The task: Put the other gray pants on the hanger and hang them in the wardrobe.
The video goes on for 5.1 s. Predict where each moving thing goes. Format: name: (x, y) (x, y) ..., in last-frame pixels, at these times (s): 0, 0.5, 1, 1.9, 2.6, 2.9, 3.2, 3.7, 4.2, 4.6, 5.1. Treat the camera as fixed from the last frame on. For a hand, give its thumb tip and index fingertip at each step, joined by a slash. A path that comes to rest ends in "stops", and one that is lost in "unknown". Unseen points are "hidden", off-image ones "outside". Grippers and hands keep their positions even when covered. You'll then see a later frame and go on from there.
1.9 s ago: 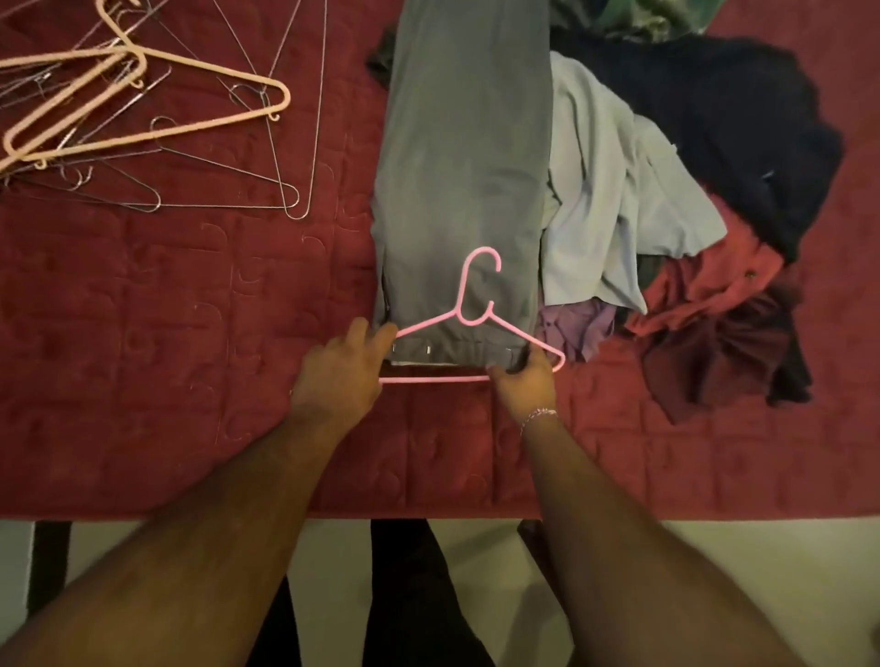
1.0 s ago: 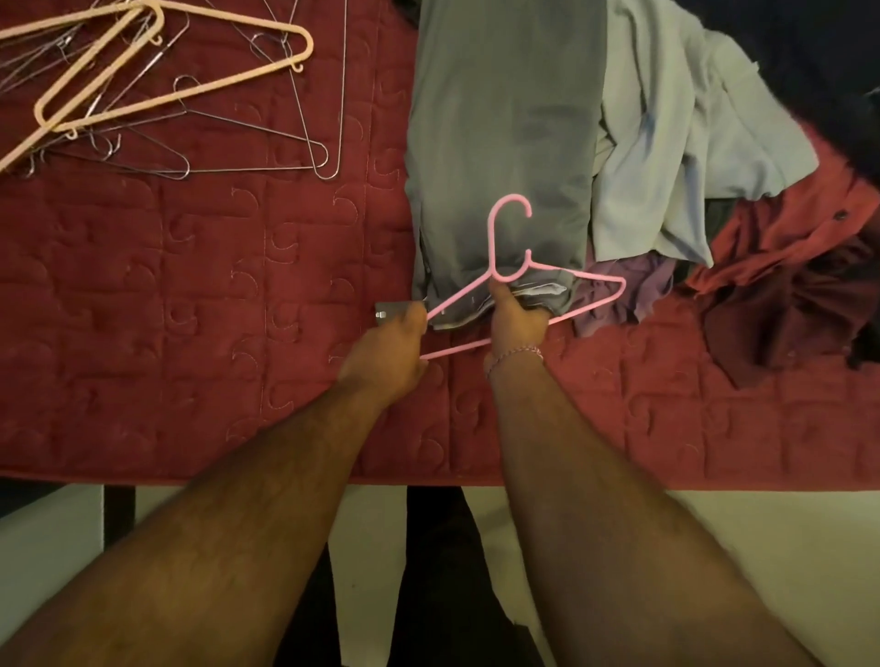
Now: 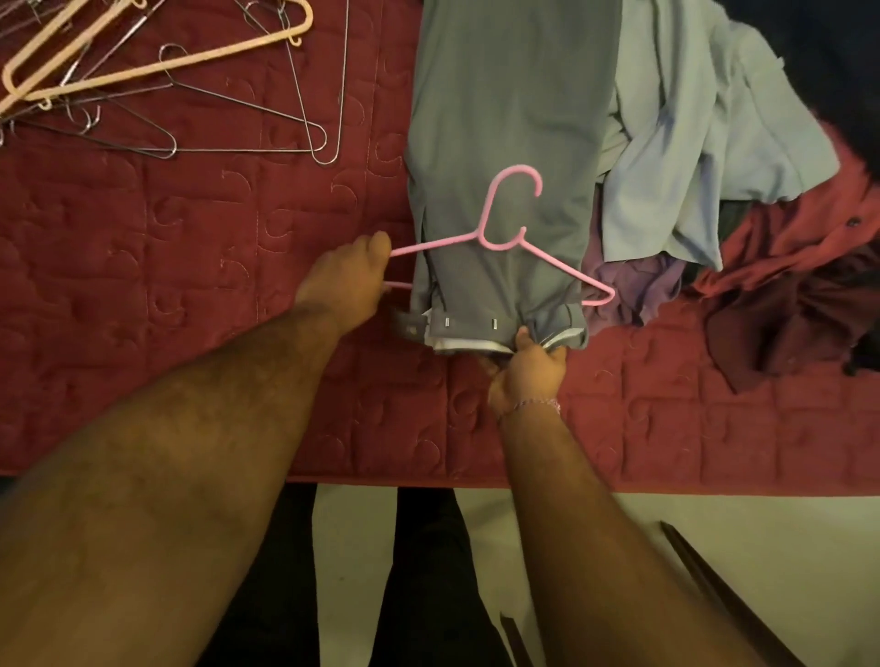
pink plastic hanger: (499, 248) (525, 156) (584, 102) hidden hidden hidden hidden hidden hidden hidden hidden
gray pants: (512, 172) (507, 215) (532, 210) hidden hidden hidden hidden hidden hidden hidden hidden
left hand: (377, 285)/(375, 259) (391, 193)/(377, 166) (420, 176)/(396, 149) unknown
right hand: (512, 332)/(535, 315) (510, 440)/(513, 427) (653, 290)/(759, 274) unknown

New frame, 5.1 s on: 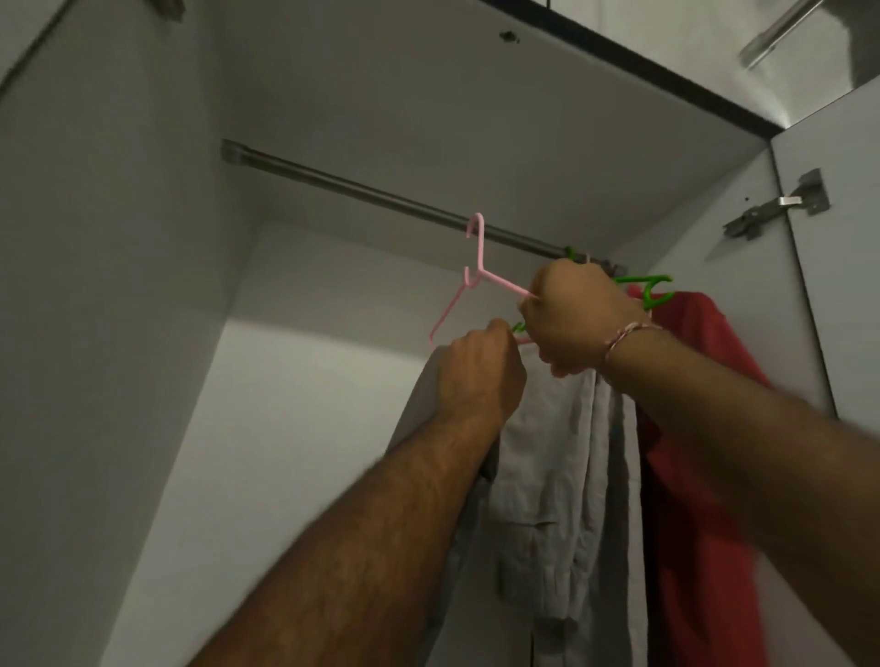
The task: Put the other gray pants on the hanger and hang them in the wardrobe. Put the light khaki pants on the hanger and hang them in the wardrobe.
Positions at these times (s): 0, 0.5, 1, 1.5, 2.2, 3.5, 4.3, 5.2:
pink plastic hanger: (476, 281) (559, 287) (554, 302) (552, 309) hidden hidden hidden hidden
gray pants: (429, 426) (524, 453) (524, 470) (509, 515) hidden hidden hidden hidden
left hand: (512, 340)/(506, 341) (551, 330)/(551, 336) (559, 346)/(548, 344) (580, 439)/(555, 390) unknown
right hand: (526, 308)/(536, 318) (591, 296)/(586, 293) (592, 302)/(590, 304) (638, 409)/(646, 351) unknown

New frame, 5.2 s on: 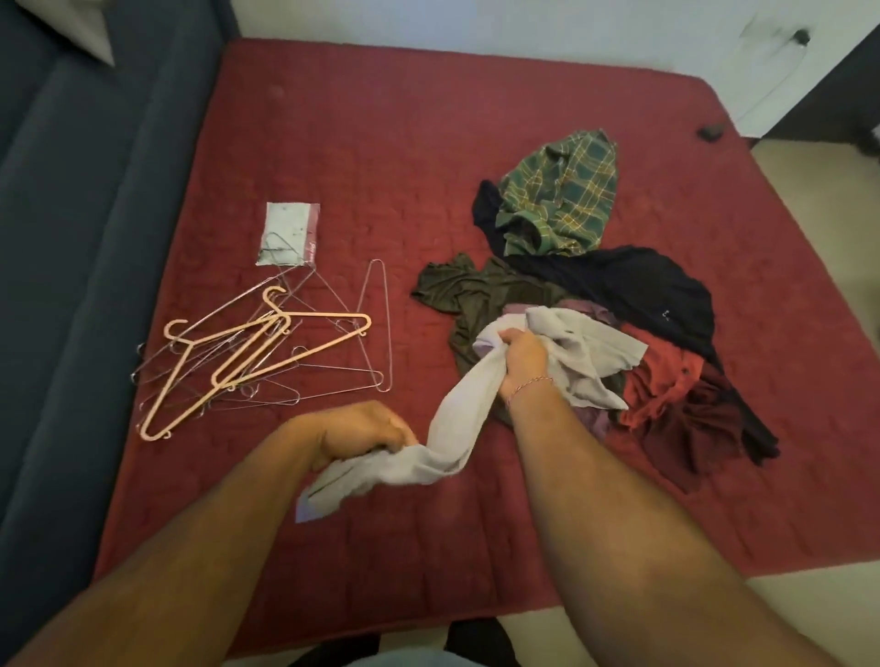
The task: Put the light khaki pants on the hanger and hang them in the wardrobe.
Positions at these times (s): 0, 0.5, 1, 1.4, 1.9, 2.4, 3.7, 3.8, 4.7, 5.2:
light khaki pants: (488, 378) (384, 385) (361, 410) (370, 391) (390, 389) (448, 393) (502, 119) (501, 119) outside outside
left hand: (401, 452)/(411, 464) (380, 357)/(382, 345) (381, 454)/(396, 454) (309, 317)/(360, 325) (327, 288)/(374, 305) (363, 267)/(306, 247) outside outside unknown
right hand: (497, 336)/(493, 333) (408, 407)/(392, 400) (394, 359)/(392, 333) (370, 376)/(359, 343) (423, 361)/(431, 351) (507, 282)/(461, 265) outside outside unknown

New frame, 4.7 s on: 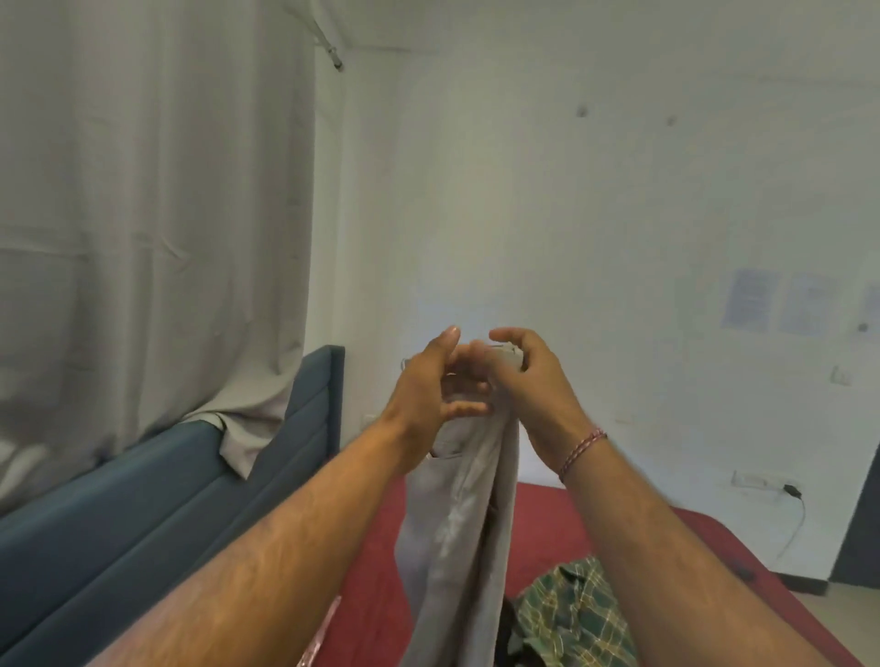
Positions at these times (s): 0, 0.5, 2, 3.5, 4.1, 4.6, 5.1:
light khaki pants: (461, 509) (463, 460) (490, 387) outside stops
left hand: (456, 329)/(495, 361) (432, 346)/(431, 347) (453, 336)/(458, 304) outside outside outside outside
right hand: (475, 342)/(488, 339) (527, 317)/(525, 297) (554, 340)/(555, 321) outside outside outside outside

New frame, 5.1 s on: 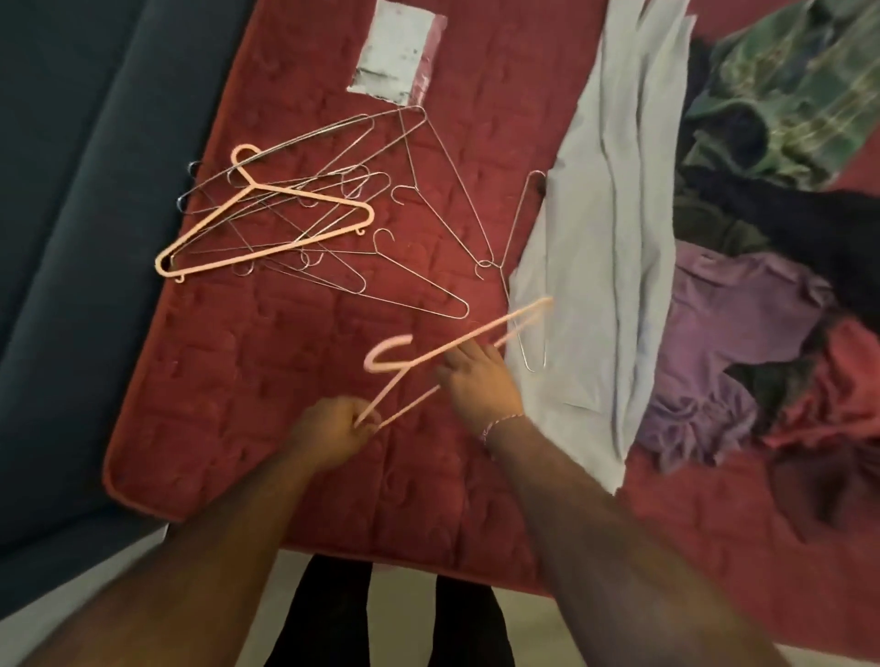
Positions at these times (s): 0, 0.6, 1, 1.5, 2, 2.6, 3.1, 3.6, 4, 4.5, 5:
light khaki pants: (605, 254) (605, 254) (605, 254) (605, 254) (605, 254) (578, 326) (589, 297) (640, 259) (719, 126) outside outside
peach plastic hanger: (433, 364) (455, 328) (489, 377) (592, 463) (583, 448) (597, 413) (626, 324) outside hidden hidden hidden
wire hanger: (525, 271) (525, 273) (444, 207) stops
left hand: (372, 429)/(377, 413) (402, 410)/(427, 405) (424, 441)/(437, 442) (503, 499)/(500, 457) (475, 462)/(507, 417) (486, 436)/(518, 382) (507, 335)/(530, 296) (617, 12)/outside unknown
right hand: (447, 382)/(446, 385) (523, 360)/(543, 351) (579, 402)/(574, 392) (672, 494)/(672, 498) (651, 489)/(659, 500) (612, 464)/(613, 456) (617, 451)/(627, 432) (826, 461)/(813, 398) (858, 429)/outside unknown

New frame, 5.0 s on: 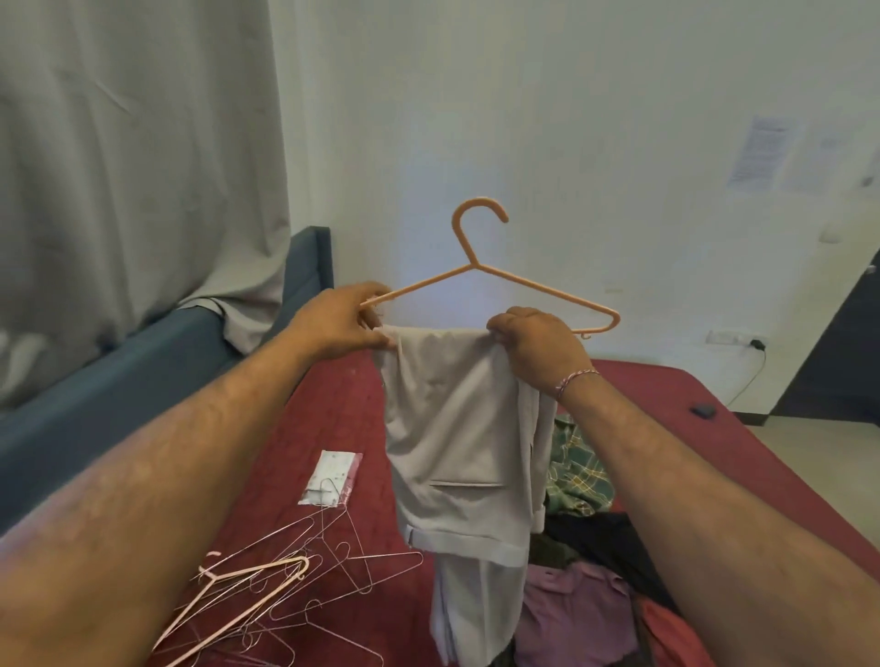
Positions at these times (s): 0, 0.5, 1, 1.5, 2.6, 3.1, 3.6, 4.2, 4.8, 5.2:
light khaki pants: (465, 447) (445, 416) (442, 405) (431, 431) outside hidden hidden hidden hidden hidden
peach plastic hanger: (478, 289) (474, 270) (458, 252) (441, 274) hidden hidden hidden hidden hidden hidden
left hand: (393, 345)/(390, 318) (364, 312)/(363, 310) (357, 318)/(352, 322) (331, 323)/(324, 322) unknown
right hand: (505, 335)/(491, 332) (538, 337)/(526, 318) (510, 300)/(521, 309) (528, 329)/(522, 327) (7, 120)/outside unknown

